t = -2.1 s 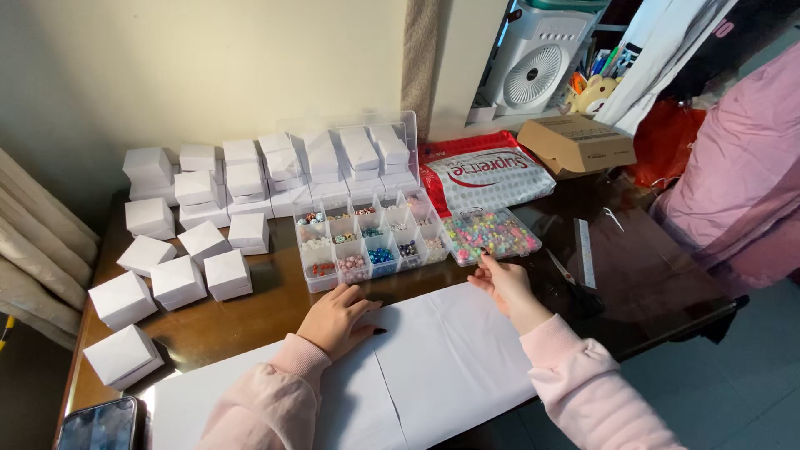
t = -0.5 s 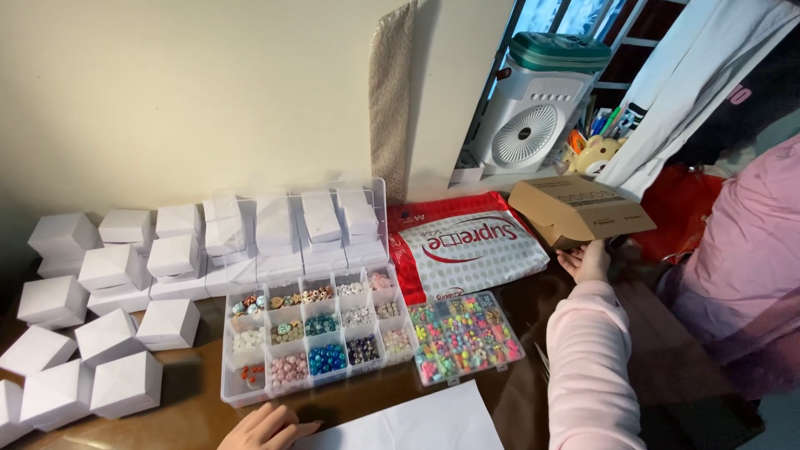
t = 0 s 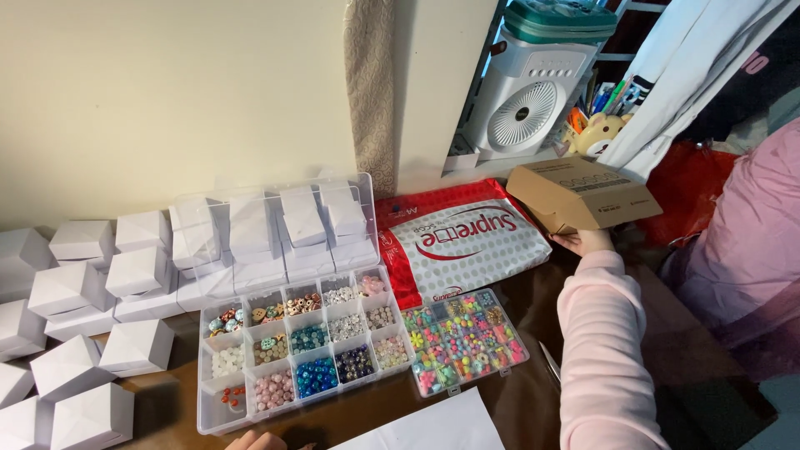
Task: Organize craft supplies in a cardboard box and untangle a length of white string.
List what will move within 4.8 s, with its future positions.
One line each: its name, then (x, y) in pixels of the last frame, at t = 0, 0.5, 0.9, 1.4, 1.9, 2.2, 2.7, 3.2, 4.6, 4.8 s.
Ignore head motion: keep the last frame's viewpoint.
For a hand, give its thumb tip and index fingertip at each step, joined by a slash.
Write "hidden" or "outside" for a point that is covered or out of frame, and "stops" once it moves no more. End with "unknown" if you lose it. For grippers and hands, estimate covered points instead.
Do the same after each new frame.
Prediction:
brown cardboard box: (580, 200) (585, 213) (587, 222) (482, 240) (473, 253) (469, 246) (454, 222) (443, 217) (459, 247) (462, 250)
right hand: (569, 214)/(568, 221) (587, 225)/(580, 224) (578, 238)/(564, 238) (468, 254)/(460, 247) (481, 287)/(487, 266) (512, 184)/(541, 121) (455, 150)/(457, 101) (426, 155)/(431, 118) (418, 269)/(413, 210) (407, 263)/(416, 229)

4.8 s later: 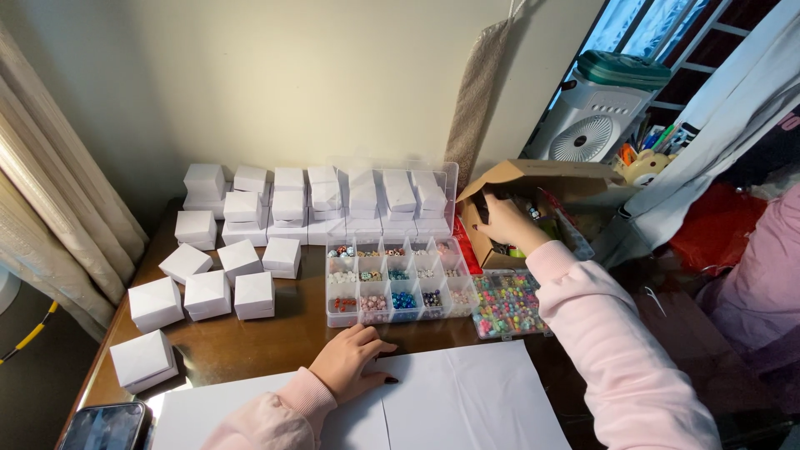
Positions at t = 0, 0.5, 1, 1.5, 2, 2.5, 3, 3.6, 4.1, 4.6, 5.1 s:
brown cardboard box: (528, 212) (507, 200) (502, 200) (500, 199) (508, 204) (515, 204) (517, 206) (519, 208) (511, 198) stops
right hand: (476, 227)/(486, 204) (508, 168)/(515, 130) (502, 177)/(502, 138) (498, 175)/(502, 139) (520, 174)/(523, 136) (571, 126)/(583, 99) (557, 134)/(546, 135) (577, 135)/(572, 148) (533, 115)/(558, 89) (502, 159)/(517, 124) (507, 162)/(521, 125)

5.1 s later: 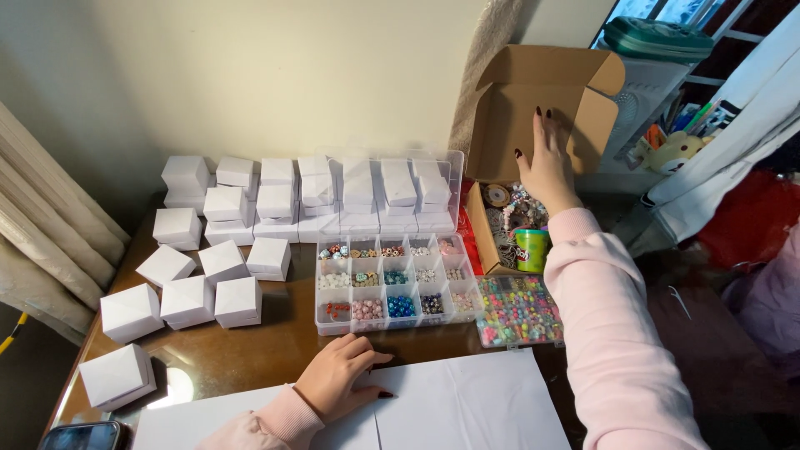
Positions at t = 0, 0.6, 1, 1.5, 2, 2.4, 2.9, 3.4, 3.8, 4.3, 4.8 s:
brown cardboard box: (519, 194) (523, 198) (530, 197) (524, 192) (529, 191) (561, 180) (584, 279) (468, 417) (391, 416) (385, 400) (364, 374)
Play-Doh tub with purple lid: (565, 242) (565, 242) (565, 242) (565, 242) (565, 242) (604, 241) (686, 393) outside outside outside outside
Play-Doh tub with green lid: (531, 249) (531, 249) (531, 249) (531, 249) (531, 249) (571, 248) (634, 425) outside outside outside outside
tan spool of thin cord: (496, 195) (496, 195) (496, 195) (496, 195) (496, 195) (530, 181) (540, 275) (409, 395) (339, 395) (340, 385) (317, 366)
white spool with holographic label: hidden hidden hidden hidden hidden hidden (527, 317) outside outside outside (326, 443)
pink-handled pliers: hidden hidden hidden hidden hidden hidden (584, 336) outside outside outside (412, 416)
left hand: (383, 392)/(391, 356) (381, 394)/(391, 358) (395, 383)/(395, 352) (430, 418)/(434, 382) (418, 415)/(422, 380) (429, 415)/(433, 380) (491, 404)/(462, 330) outside outside outside outside/(311, 448)
right hand: (521, 152)/(538, 110) (536, 158)/(551, 115) (567, 166)/(581, 137) (561, 189)/(573, 150) (574, 198)/(574, 151) (613, 191)/(614, 135) (680, 276)/(667, 206) (564, 392)/(535, 328) outside outside outside

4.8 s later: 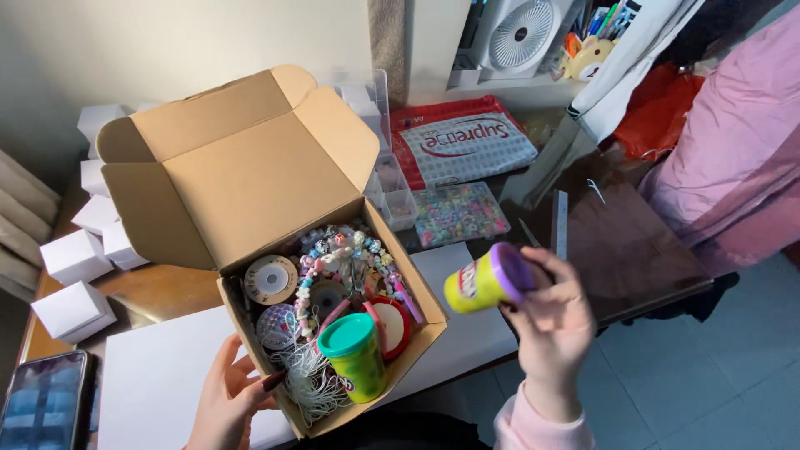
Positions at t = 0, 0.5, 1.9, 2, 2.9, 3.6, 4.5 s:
brown cardboard box: (306, 269) (318, 270) (340, 266) stops
Play-Doh tub with purple lid: (488, 280) (543, 195) (535, 195) stops
Play-Doh tub with green lid: (355, 356) (367, 354) (542, 242) (541, 241) (532, 234) stops
tan spool of thin cord: (270, 279) (283, 277) (306, 274) (310, 274) stops
white spool with holographic label: (279, 326) (290, 324) (306, 320) stops
pink-handled pliers: (354, 297) (361, 298) (381, 305) (382, 305) (384, 311) (381, 304) (387, 307)
left hand: (277, 376)/(267, 335) (290, 373)/(277, 330) (301, 367)/(295, 323) (304, 368)/(297, 322) (309, 376)/(299, 328) stops
right hand: (509, 304)/(530, 301) (539, 198)/(556, 197) (533, 248)/(567, 222) (534, 249)/(563, 225) (403, 331)/(418, 326) (403, 319)/(414, 319) (411, 322)/(422, 332)

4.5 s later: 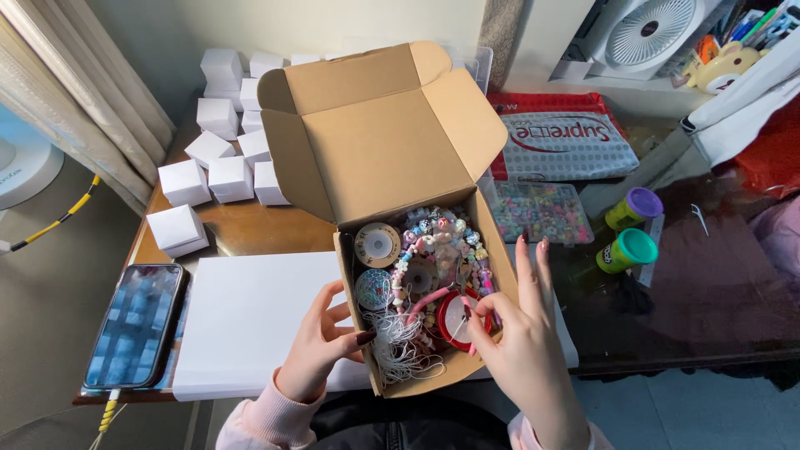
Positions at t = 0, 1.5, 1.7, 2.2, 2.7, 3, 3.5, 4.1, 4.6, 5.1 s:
brown cardboard box: (415, 244) (421, 244) (421, 246) (407, 244) (419, 247) (428, 250) (430, 249) (428, 253) (440, 257) (409, 245)
small clear plastic bag: hidden (492, 222) (542, 210) (650, 293) (576, 303) stops
tan spool of thin cord: (378, 245) (381, 247) (383, 249) (372, 243) (382, 247) (390, 253) (387, 259) (460, 247) (525, 243) (682, 263)
white spool with holographic label: (374, 289) (377, 293) (378, 294) (367, 288) (378, 290) (384, 297) (389, 303) (381, 299) (392, 301) (372, 290)
pink-handled pliers: (454, 291) (463, 298) (464, 299) (452, 293) (464, 298) (470, 308) (467, 329) (466, 309) (476, 315) (455, 290)
left hand: (368, 334)/(361, 287) (366, 337)/(364, 289) (369, 337)/(365, 293) (357, 333)/(356, 291) (366, 339)/(363, 292) (374, 343)/(370, 295) (381, 347)/(375, 295) (370, 342)/(370, 295) (380, 344)/(378, 295) (364, 332)/(360, 293)
right hand: (475, 311)/(485, 324) (539, 213)/(544, 221) (602, 207)/(614, 210) (665, 344)/(696, 355) (665, 338)/(689, 356) (566, 293)/(571, 280) (395, 289)/(406, 248) (483, 278)/(518, 241) (543, 262)/(548, 214) (677, 271)/(690, 246)

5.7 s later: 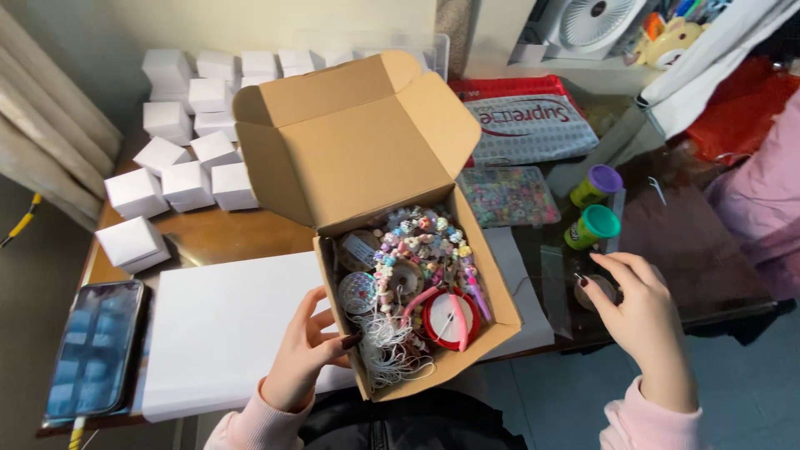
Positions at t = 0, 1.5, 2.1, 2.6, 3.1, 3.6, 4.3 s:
brown cardboard box: (394, 244) (410, 247) (384, 241) (381, 240) (398, 240) (408, 248) (400, 248)
white spool with holographic label: (359, 292) (362, 314) (598, 223) (540, 243) (519, 247) stops
brown spool with barcode sticker: (359, 251) (364, 260) (348, 252) (350, 251) (358, 255) (366, 268) (550, 220)
left hand: (352, 339)/(344, 293) (369, 344)/(357, 295) (346, 334)/(334, 288) (345, 329)/(337, 289) (357, 335)/(347, 290) (370, 345)/(357, 298) (358, 339)/(352, 294)
right hand: (591, 284)/(595, 256) (392, 321)/(385, 308) (604, 241)/(632, 218) (546, 250)/(555, 232) (509, 250)/(500, 237) (382, 292)/(388, 261) (558, 245)/(577, 206)

